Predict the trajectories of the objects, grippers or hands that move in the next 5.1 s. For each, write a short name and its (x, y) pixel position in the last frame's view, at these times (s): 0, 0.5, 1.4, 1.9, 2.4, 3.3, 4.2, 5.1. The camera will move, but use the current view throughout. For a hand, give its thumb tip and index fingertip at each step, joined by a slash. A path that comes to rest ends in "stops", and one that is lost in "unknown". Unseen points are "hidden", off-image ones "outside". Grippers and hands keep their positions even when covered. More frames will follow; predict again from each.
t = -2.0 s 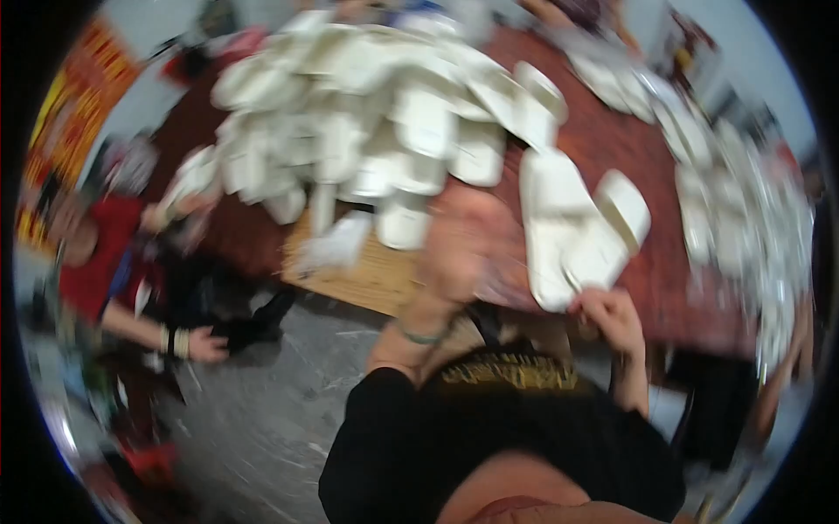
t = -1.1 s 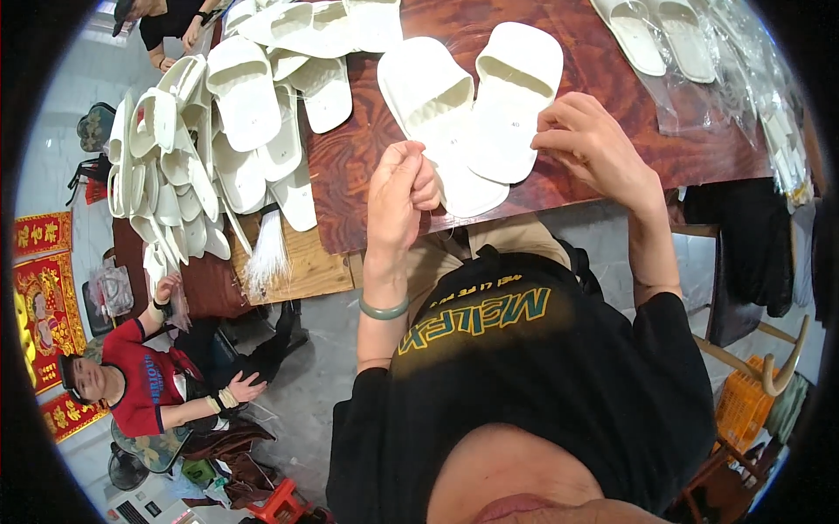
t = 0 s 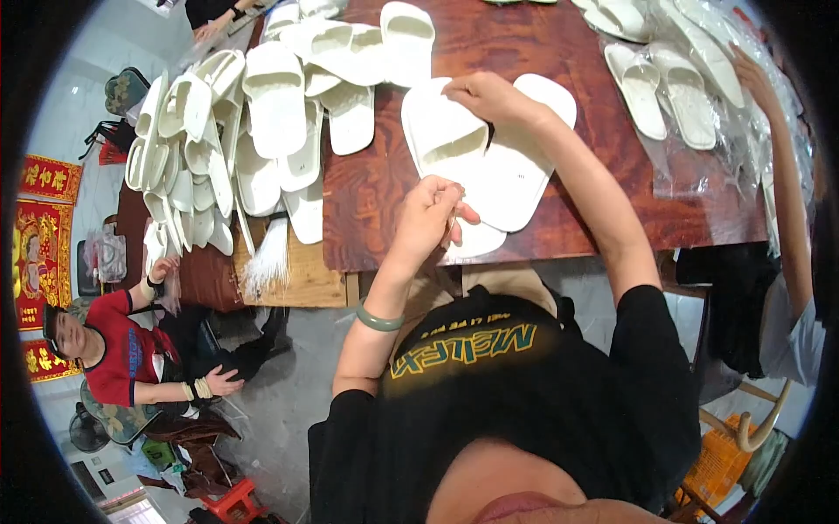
white slide slipper: (451, 162) (460, 161) (462, 161) (460, 161) (453, 205) stops
white slide slipper: (524, 157) (524, 157) (524, 157) (524, 157) (524, 157) (524, 157) (535, 171) (538, 152)
thin plastic loop tag fastener: hidden hidden hidden hidden (466, 64) (493, 64) hidden hidden
left hand: (456, 184)/(461, 193) (455, 149)/(448, 158) (455, 145)/(447, 155) (459, 141)/(458, 146) (516, 236)/(528, 220) (487, 73)/(494, 72) (488, 106)/(489, 109) (485, 126)/(496, 120)
right hand: (451, 94)/(447, 92) (435, 100)/(447, 106) (470, 94)/(462, 97) (453, 89)/(448, 94) (466, 57)/(469, 55) (504, 64)/(494, 65) (550, 157)/(556, 161) (523, 151)/(527, 150)

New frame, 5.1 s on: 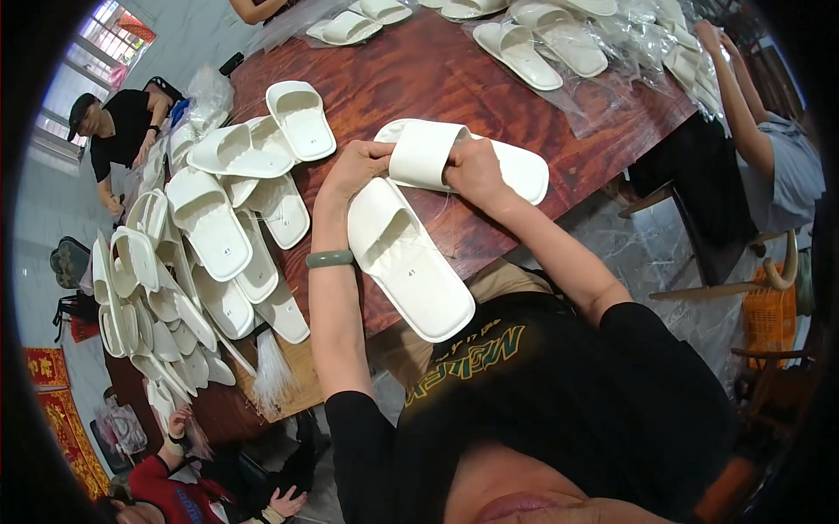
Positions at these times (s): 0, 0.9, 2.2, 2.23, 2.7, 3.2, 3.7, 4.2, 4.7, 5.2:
white slide slipper: (459, 160) (451, 192) stops
left hand: (402, 160)/(409, 151) (354, 128)/(360, 124) (344, 131)/(355, 129) (345, 132)/(356, 129) (346, 130)/(356, 129) (346, 131)/(355, 128) (350, 131)/(358, 129) stops
right hand: (445, 165)/(449, 162) (376, 127)/(374, 118) stops

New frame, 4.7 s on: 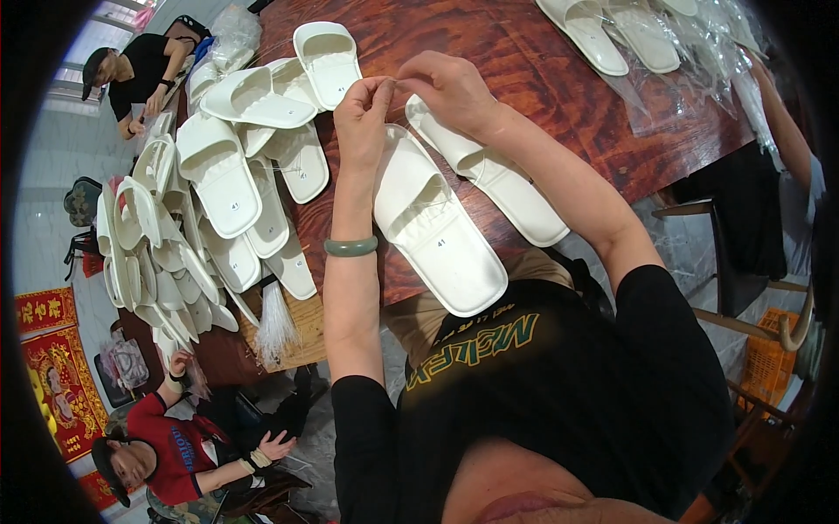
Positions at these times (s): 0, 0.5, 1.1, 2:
left hand: (389, 82)/(395, 79) (390, 83)/(396, 81) (395, 86)/(400, 84) (213, 181)/(193, 134)
right hand: (407, 81)/(406, 73) (407, 81)/(406, 74) (408, 84)/(407, 76) (433, 23)/(412, 25)

